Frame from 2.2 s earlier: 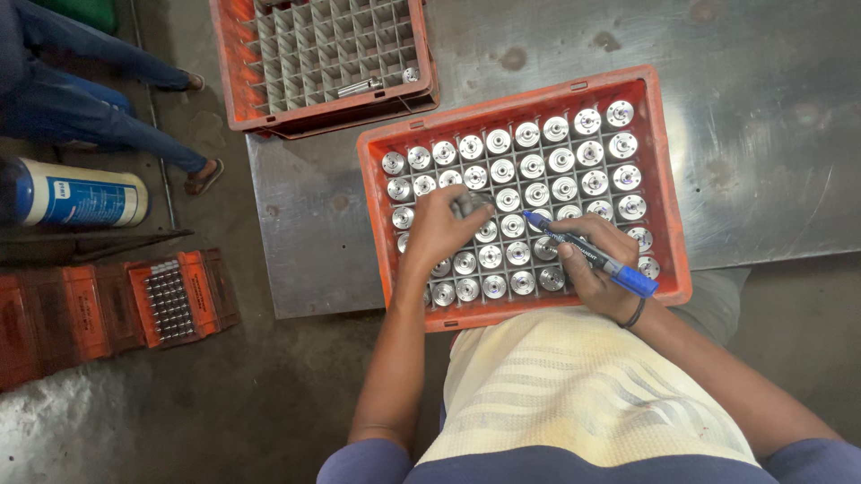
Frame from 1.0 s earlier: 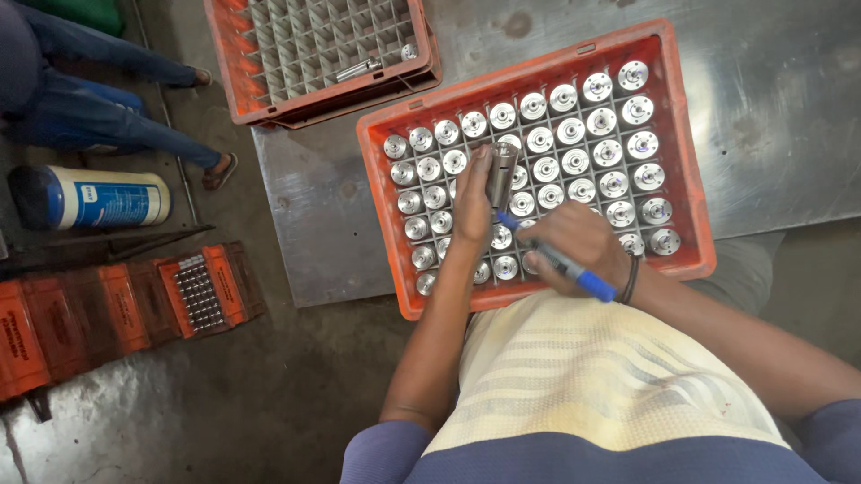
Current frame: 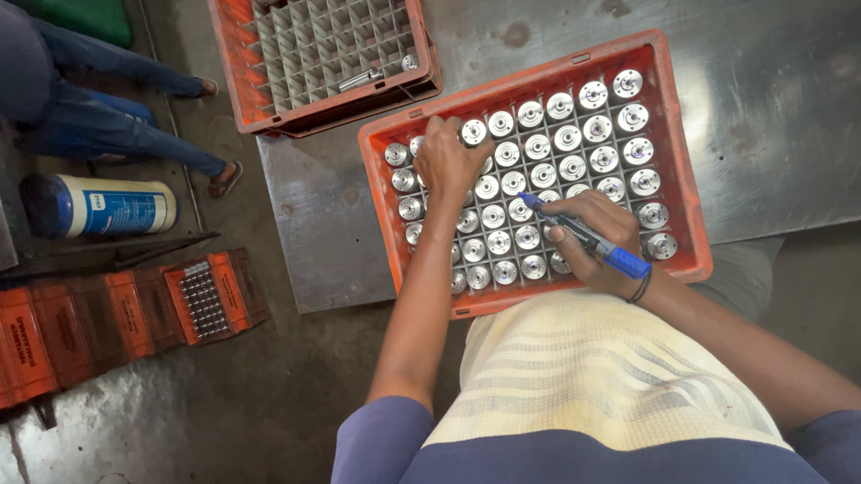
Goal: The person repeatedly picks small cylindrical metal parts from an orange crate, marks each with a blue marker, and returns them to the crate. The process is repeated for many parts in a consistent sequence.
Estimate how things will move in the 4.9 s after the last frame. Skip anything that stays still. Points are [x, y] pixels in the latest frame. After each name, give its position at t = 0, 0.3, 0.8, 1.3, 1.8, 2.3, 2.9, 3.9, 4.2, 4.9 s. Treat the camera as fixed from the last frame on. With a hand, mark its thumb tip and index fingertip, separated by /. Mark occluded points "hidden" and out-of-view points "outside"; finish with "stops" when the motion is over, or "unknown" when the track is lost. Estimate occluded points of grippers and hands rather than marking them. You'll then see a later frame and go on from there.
blue marker: [585, 237] [580, 244] [573, 243] [573, 242] [587, 231] [553, 256] [562, 241] [546, 257] [543, 250] [554, 238]
cylindrical metal part: [472, 132] [445, 136] [494, 191] [467, 144] [473, 130] stops
cylindrical metal part: [446, 138] [446, 138] [446, 138] [437, 141] [427, 145] [486, 185] [442, 151] [457, 146] stops
cylindrical metal part: [418, 145] [418, 145] [418, 145] [418, 145] [418, 145] [418, 145] hidden [477, 192] [468, 198] [419, 146]
left hand: [490, 144]/[461, 129] [423, 131]/[444, 112] [488, 166]/[495, 167] [489, 162]/[456, 130] [438, 153]/[424, 129] [469, 167]/[488, 155] [460, 163]/[428, 131] [462, 169]/[478, 161] [465, 176]/[471, 162] [435, 184]/[408, 169]
right hand: [553, 227]/[551, 210] [546, 232]/[543, 217] [541, 231]/[534, 215] [542, 233]/[537, 216] [553, 218]/[550, 203] [526, 247]/[518, 234] [531, 234]/[526, 216] [515, 253]/[510, 239] [514, 247]/[509, 231] [525, 236]/[520, 219]

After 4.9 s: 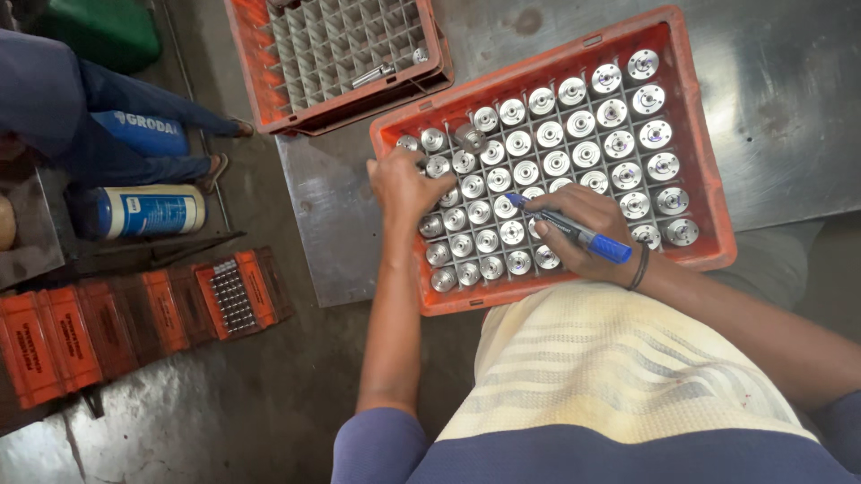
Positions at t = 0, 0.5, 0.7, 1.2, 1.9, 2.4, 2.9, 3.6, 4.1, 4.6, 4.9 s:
blue marker: [569, 227] [551, 238] [560, 239] [560, 239] [575, 229] [546, 257] [559, 240] [575, 225] [571, 236] [551, 252] [556, 264]
cylindrical metal part: [437, 165] [483, 184] [485, 196] [433, 171] [437, 169] stops
cylindrical metal part: [463, 161] [463, 161] [463, 161] [463, 161] [463, 161] [490, 180] [466, 168] [465, 159] stops
cylindrical metal part: [447, 194] [447, 194] [447, 194] [447, 194] [447, 194] [447, 194] [447, 194] [447, 194] [478, 223] [487, 200] [484, 198]
left hand: [449, 177]/[422, 163] [458, 157]/[488, 157] [475, 166]/[487, 161] [444, 175]/[419, 157] [469, 172]/[446, 155] [474, 157]/[491, 146] [474, 158]/[470, 153] [460, 203]/[434, 188] [454, 188]/[486, 187] [466, 185]/[485, 171] [485, 183]/[487, 171]
right hand: [540, 226]/[534, 209] [525, 232]/[516, 216] [530, 236]/[524, 219] [530, 233]/[523, 217] [544, 227]/[539, 208] [525, 254]/[513, 237] [528, 234]/[520, 221] [545, 219]/[540, 203] [539, 231]/[532, 218] [525, 248]/[517, 233] [527, 257]/[520, 249]

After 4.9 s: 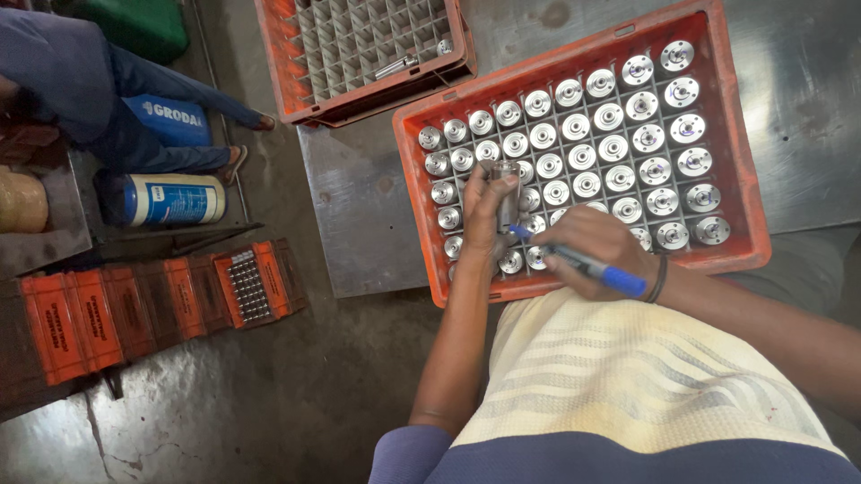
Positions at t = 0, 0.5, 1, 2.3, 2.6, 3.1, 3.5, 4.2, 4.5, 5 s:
blue marker: [577, 261] [593, 236] [609, 221] [583, 233] [587, 231] [580, 236] [561, 260] [579, 232] [581, 226] [559, 240]
cylindrical metal part: [504, 192] [446, 190] [468, 185] stops
cylindrical metal part: [444, 192] [434, 193] [422, 193] [438, 190] stops
cylindrical metal part: [437, 164] [437, 164] [437, 164] [437, 164] [437, 164] [419, 173] [489, 189] [433, 168] stops
cylindrical metal part: [429, 137] [429, 137] [429, 137] [429, 137] [429, 137] [429, 137] [429, 137] [429, 137] [427, 139] [486, 183]
left hand: [506, 177]/[508, 166] [469, 205]/[446, 178] [429, 195]/[407, 178] [446, 189]/[429, 170] [447, 180]/[415, 166] [382, 157]/[417, 146] [475, 172]/[490, 158] [436, 169]/[419, 152] [441, 153]/[416, 131] [463, 155]/[498, 162]
right hand: [548, 253]/[540, 244] [561, 231]/[554, 213] [572, 210]/[566, 197] [551, 231]/[544, 213] [553, 227]/[548, 209] [544, 230]/[539, 216] [536, 249]/[527, 231] [545, 229]/[539, 211] [550, 225]/[543, 209] [531, 239]/[521, 224]

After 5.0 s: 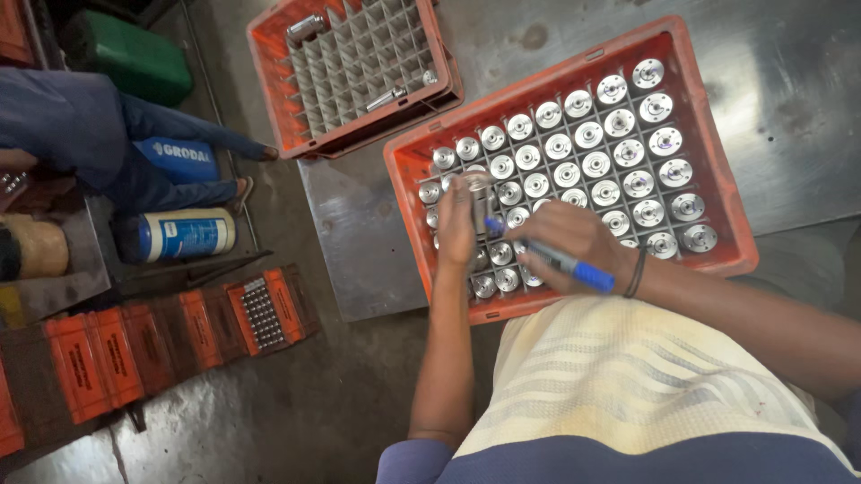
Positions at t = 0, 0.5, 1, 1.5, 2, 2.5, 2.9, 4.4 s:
blue marker: [552, 255] [566, 249] [578, 237] [684, 234] [612, 298] [616, 292] [648, 272] [651, 277]
cylindrical metal part: [478, 204] [482, 208] [417, 167] stops
cylindrical metal part: [561, 266] [561, 266] [561, 266] [561, 266] [561, 266] [561, 266] [561, 266] [542, 244]
left hand: [454, 178]/[490, 181] [470, 191]/[482, 181] [419, 173]/[406, 163] [532, 253]/[504, 238] [500, 208]/[513, 195] [517, 223]/[523, 215] [531, 258]/[515, 236] [545, 249]/[527, 227]
right hand: [525, 255]/[513, 242] [535, 248]/[527, 233] [544, 235]/[536, 219] [648, 218]/[640, 202] [585, 289]/[575, 278] [581, 285]/[573, 266] [610, 260]/[606, 244] [613, 265]/[608, 248]

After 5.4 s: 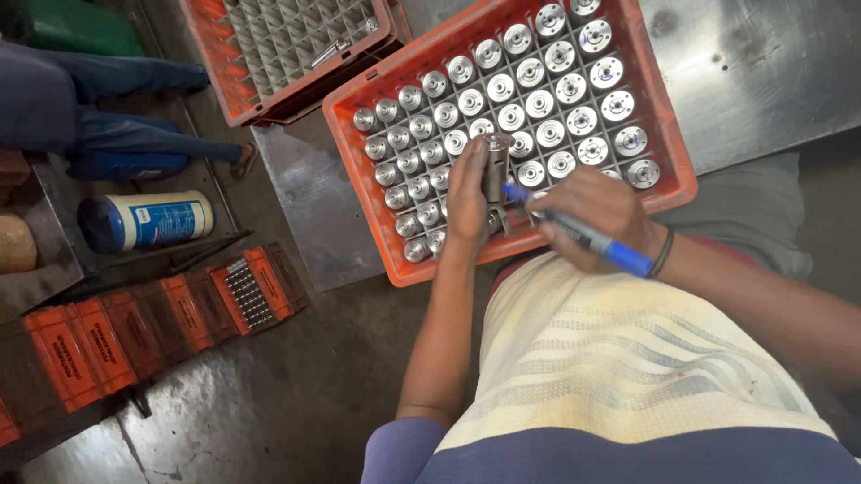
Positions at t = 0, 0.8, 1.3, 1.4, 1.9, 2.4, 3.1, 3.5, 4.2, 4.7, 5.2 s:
blue marker: [580, 231] [606, 225] [606, 215] [598, 230] [576, 233] [582, 231] [548, 250] [552, 249] [581, 234] [691, 196] [634, 238]
cylindrical metal part: [495, 168] [499, 214] [513, 213] [513, 213] [513, 213] [513, 213] [513, 213] [513, 213] [513, 213] hidden hidden
cylindrical metal part: hidden hidden [452, 221] [453, 205] [489, 187] [472, 222] [489, 223] [489, 223] [489, 223] hidden hidden
cylindrical metal part: hidden hidden hidden hidden hidden hidden [466, 193] [473, 205] [443, 235] hidden hidden
cylindrical metal part: hidden hidden hidden hidden hidden hidden hidden hidden hidden [545, 199] [521, 171]
left hand: [479, 146]/[503, 139] [491, 207]/[493, 195] [487, 226]/[467, 207] [436, 207]/[460, 181] [477, 161]/[490, 159] [477, 219]/[471, 202] [448, 180]/[463, 161] [464, 179]/[469, 168] [451, 229]/[451, 219] [553, 212]/[526, 200] [501, 151]/[523, 146]
right hand: [546, 224]/[538, 210] [570, 216]/[565, 201] [570, 208]/[563, 192] [558, 219]/[547, 204] [541, 228]/[531, 213] [548, 225]/[539, 207] [523, 245]/[512, 230] [522, 247]/[512, 236] [547, 225]/[541, 210] [649, 182]/[645, 161] [604, 234]/[592, 219]

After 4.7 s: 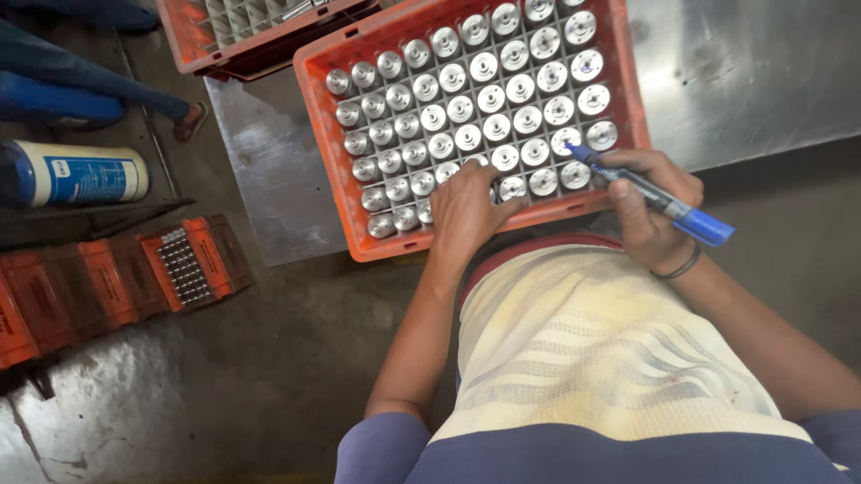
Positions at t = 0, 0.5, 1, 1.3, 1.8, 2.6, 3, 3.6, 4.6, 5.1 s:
blue marker: [650, 195] [595, 230] [594, 231] [617, 203] [644, 184] [620, 222] [664, 186] [688, 168] [646, 210] [642, 210]
cylindrical metal part: [511, 190] [492, 158] [503, 177] [489, 189] hidden hidden hidden hidden hidden hidden
cylindrical metal part: [543, 181] [543, 181] [543, 181] [543, 181] [543, 181] [528, 170] [523, 189] [531, 185] hidden hidden
cylindrical metal part: hidden hidden hidden [526, 154] [526, 154] [526, 154] [526, 154] [536, 133] [536, 138] [543, 158]
left hand: [518, 203]/[493, 189] [475, 136]/[497, 134] [498, 152]/[497, 149] [500, 187]/[488, 172] [535, 193]/[504, 183] [524, 142]/[520, 138] [528, 192]/[514, 181] [535, 123]/[517, 102] [521, 115]/[541, 99] [545, 126]/[534, 113]
right hand: [614, 177]/[611, 158] [568, 225]/[558, 209] [566, 219]/[557, 206] [579, 197]/[572, 183] [608, 176]/[599, 158] [586, 220]/[580, 209] [626, 174]/[617, 160] [649, 155]/[638, 143] [615, 200]/[609, 186] [605, 204]/[599, 190]

